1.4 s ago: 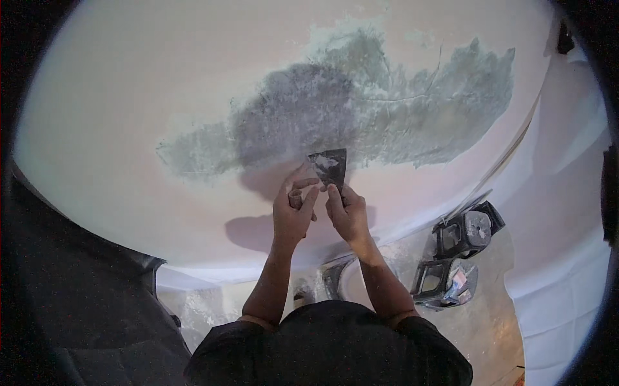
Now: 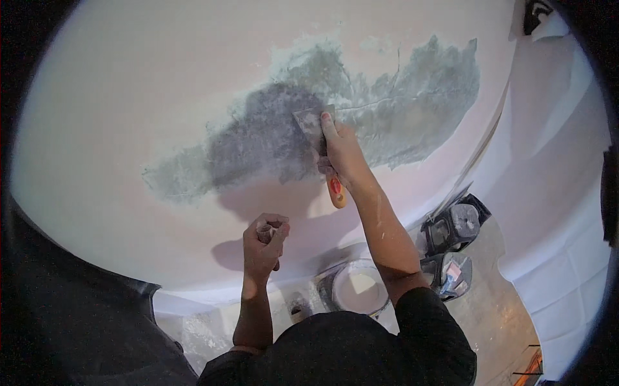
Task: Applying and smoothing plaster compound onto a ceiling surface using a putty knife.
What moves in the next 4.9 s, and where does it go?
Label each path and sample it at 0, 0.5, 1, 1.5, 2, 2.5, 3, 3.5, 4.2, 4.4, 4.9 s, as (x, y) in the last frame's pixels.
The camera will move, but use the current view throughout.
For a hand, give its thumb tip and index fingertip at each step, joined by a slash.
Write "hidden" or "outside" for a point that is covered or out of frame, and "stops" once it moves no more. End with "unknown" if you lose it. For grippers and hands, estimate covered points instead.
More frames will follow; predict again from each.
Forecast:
putty knife with orange handle: (323, 154) (327, 154) (324, 158) (322, 156) (324, 152) (323, 156) (336, 151) (338, 146) (405, 240) (433, 269) (441, 292)
scraper with dark brown grip: (271, 243) (278, 242) (277, 247) (275, 247) (277, 240) (278, 240) (280, 244) (296, 235) (342, 253) (368, 275) (368, 286)
left hand: (286, 225)/(285, 222) (293, 227)/(293, 224) (291, 230)/(291, 227) (288, 227)/(288, 225) (292, 224)/(291, 222) (292, 224)/(291, 220) (295, 227)/(294, 223) (311, 218)/(311, 217) (341, 250)/(333, 242) (374, 274)/(360, 255) (372, 287)/(362, 280)
right hand: (325, 113)/(320, 135) (328, 113)/(320, 139) (324, 114)/(318, 139) (321, 113)/(314, 138) (322, 112)/(313, 135) (319, 114)/(313, 139) (333, 110)/(325, 137) (336, 106)/(330, 135) (392, 228)/(393, 236) (428, 246)/(424, 254) (441, 274)/(441, 277)

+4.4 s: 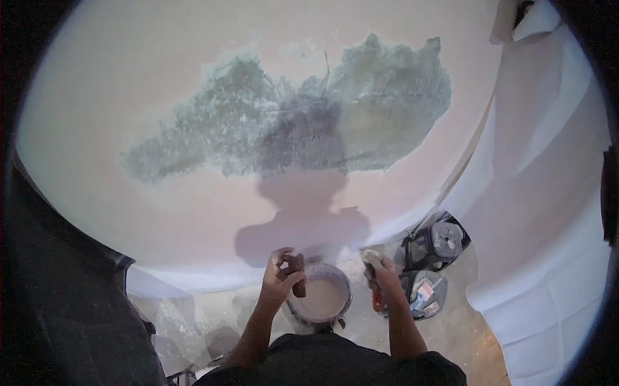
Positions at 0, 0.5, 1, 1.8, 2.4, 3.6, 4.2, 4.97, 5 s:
putty knife with orange handle: (374, 280) (381, 306) (406, 237) (409, 177) (392, 146) (399, 128) (388, 165) (360, 176) (360, 173)
scraper with dark brown grip: (296, 273) (299, 284) (334, 243) (387, 215) (393, 186) (404, 168) (392, 199) (361, 205) (360, 204)
left hand: (301, 273)/(290, 252) (303, 287)/(294, 278) (335, 241)/(327, 233) (398, 214)/(396, 208) (397, 173)/(399, 185) (401, 147)/(403, 164) (393, 182)/(397, 196) (361, 190)/(366, 205) (362, 192)/(366, 207)
right hand: (370, 256)/(366, 263) (383, 287)/(383, 290) (405, 222)/(403, 222) (405, 165)/(402, 167) (391, 133)/(390, 140) (394, 110)/(390, 116) (381, 152)/(378, 156) (353, 156)/(349, 161) (352, 159)/(347, 166)

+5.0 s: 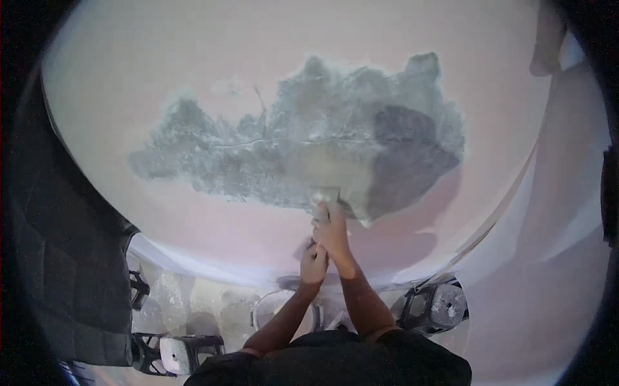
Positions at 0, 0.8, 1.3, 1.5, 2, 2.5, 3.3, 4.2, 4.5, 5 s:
putty knife with orange handle: (325, 222) (263, 175) (267, 233) (269, 231) (246, 240) (205, 232) (164, 231) (174, 201) stops
scraper with dark brown grip: (314, 255) (256, 210) (261, 260) (262, 262) (245, 277) (201, 264) (169, 261) hidden hidden hidden
left hand: (320, 242)/(322, 260) (261, 199)/(264, 217) (270, 251)/(267, 266) (273, 253)/(270, 265) (255, 268)/(256, 278) (207, 259)/(213, 264) (173, 254)/(177, 261) (172, 214)/(183, 217) (170, 212)/(178, 222) (170, 213)/(176, 221)
right hand: (317, 205)/(316, 210) (257, 153)/(261, 163) (261, 211)/(261, 217) (263, 210)/(261, 215) (237, 222)/(238, 225) (192, 229)/(196, 222) (153, 213)/(154, 214) (169, 183)/(173, 188) (166, 183)/(168, 186) (167, 183)/(168, 185)

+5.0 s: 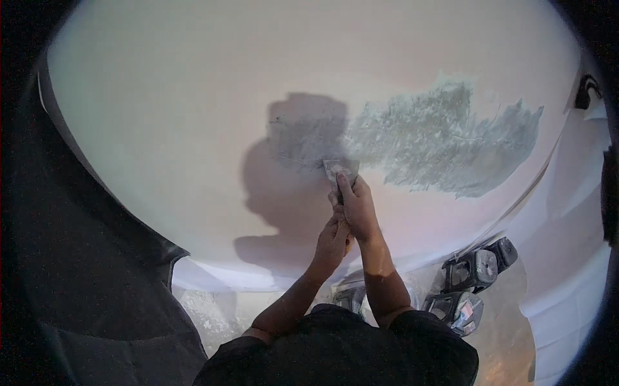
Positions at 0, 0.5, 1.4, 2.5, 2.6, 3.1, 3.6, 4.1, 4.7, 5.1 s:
putty knife with orange handle: (344, 199) (345, 200) (340, 200) (330, 194) (332, 196) (331, 198) (332, 198) (336, 197) (338, 195) (341, 196)
left hand: (344, 215)/(350, 226) (343, 214)/(351, 227) (338, 215)/(346, 230) (326, 211)/(336, 224) (329, 212)/(339, 224) (329, 217)/(338, 225) (329, 216)/(339, 223) (331, 215)/(339, 227) (335, 209)/(342, 226) (337, 212)/(344, 228)
right hand: (341, 174)/(331, 177) (343, 172)/(335, 180) (340, 173)/(336, 186) (325, 170)/(325, 184) (326, 171)/(325, 183) (326, 173)/(323, 184) (325, 172)/(324, 184) (332, 170)/(328, 182) (334, 169)/(330, 179) (341, 168)/(335, 180)

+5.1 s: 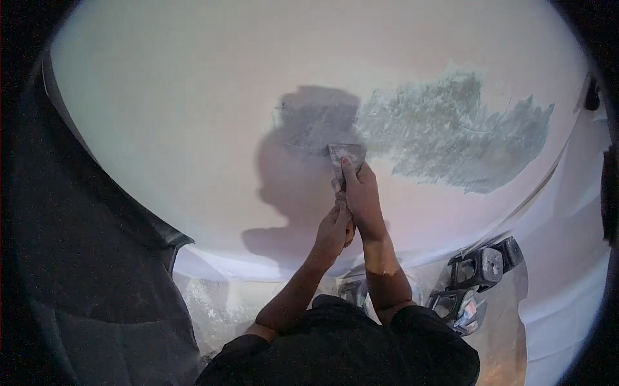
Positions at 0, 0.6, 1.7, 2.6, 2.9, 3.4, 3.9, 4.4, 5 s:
putty knife with orange handle: (348, 187) (352, 187) (355, 176) (349, 189) (346, 188) (354, 200) (365, 277) (391, 293) (524, 294)
scraper with dark brown grip: hidden hidden (348, 229) (339, 242) (343, 260) (348, 288) (352, 313) (373, 311) (465, 305)
left hand: (343, 203)/(350, 219) (349, 203)/(356, 221) (346, 194)/(353, 215) (340, 206)/(347, 223) (337, 203)/(345, 216) (347, 219)/(357, 228) (357, 291)/(365, 301) (386, 317)/(380, 316) (468, 310)/(470, 310)
right hand: (348, 158)/(342, 170) (350, 158)/(345, 172) (354, 151)/(349, 159) (346, 162)/(344, 173) (347, 161)/(343, 168) (348, 179)/(347, 174) (361, 275)/(362, 269) (382, 312)/(380, 307) (527, 301)/(515, 309)

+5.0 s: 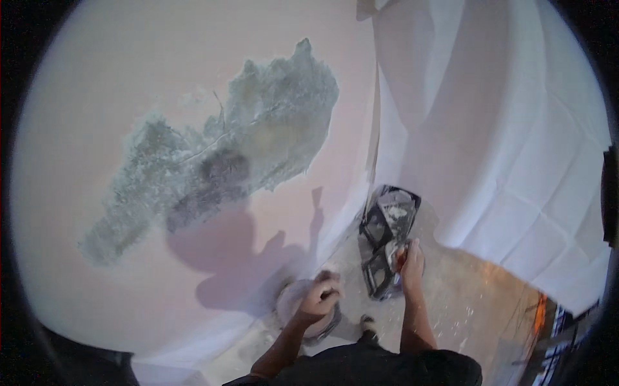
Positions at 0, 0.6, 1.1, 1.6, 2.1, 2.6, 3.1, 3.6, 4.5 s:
putty knife with orange handle: (399, 236) (399, 211) (365, 175) (332, 125) (329, 114) (332, 104) (331, 98) stops
scraper with dark brown grip: (327, 292) (363, 260) (344, 239) (347, 160) hidden hidden hidden hidden hidden
left hand: (335, 294)/(336, 294) (375, 268)/(378, 268) (355, 240)/(355, 241) (344, 143)/(349, 151) (341, 138)/(345, 147) (346, 118)/(347, 133) (341, 116)/(346, 129) (344, 109)/(349, 123) (340, 112)/(346, 129)
right hand: (410, 240)/(400, 257) (400, 215)/(399, 215) (363, 175)/(361, 171) (330, 119)/(327, 121) (326, 106)/(327, 111) (326, 94)/(329, 99) (326, 87)/(329, 93) stops

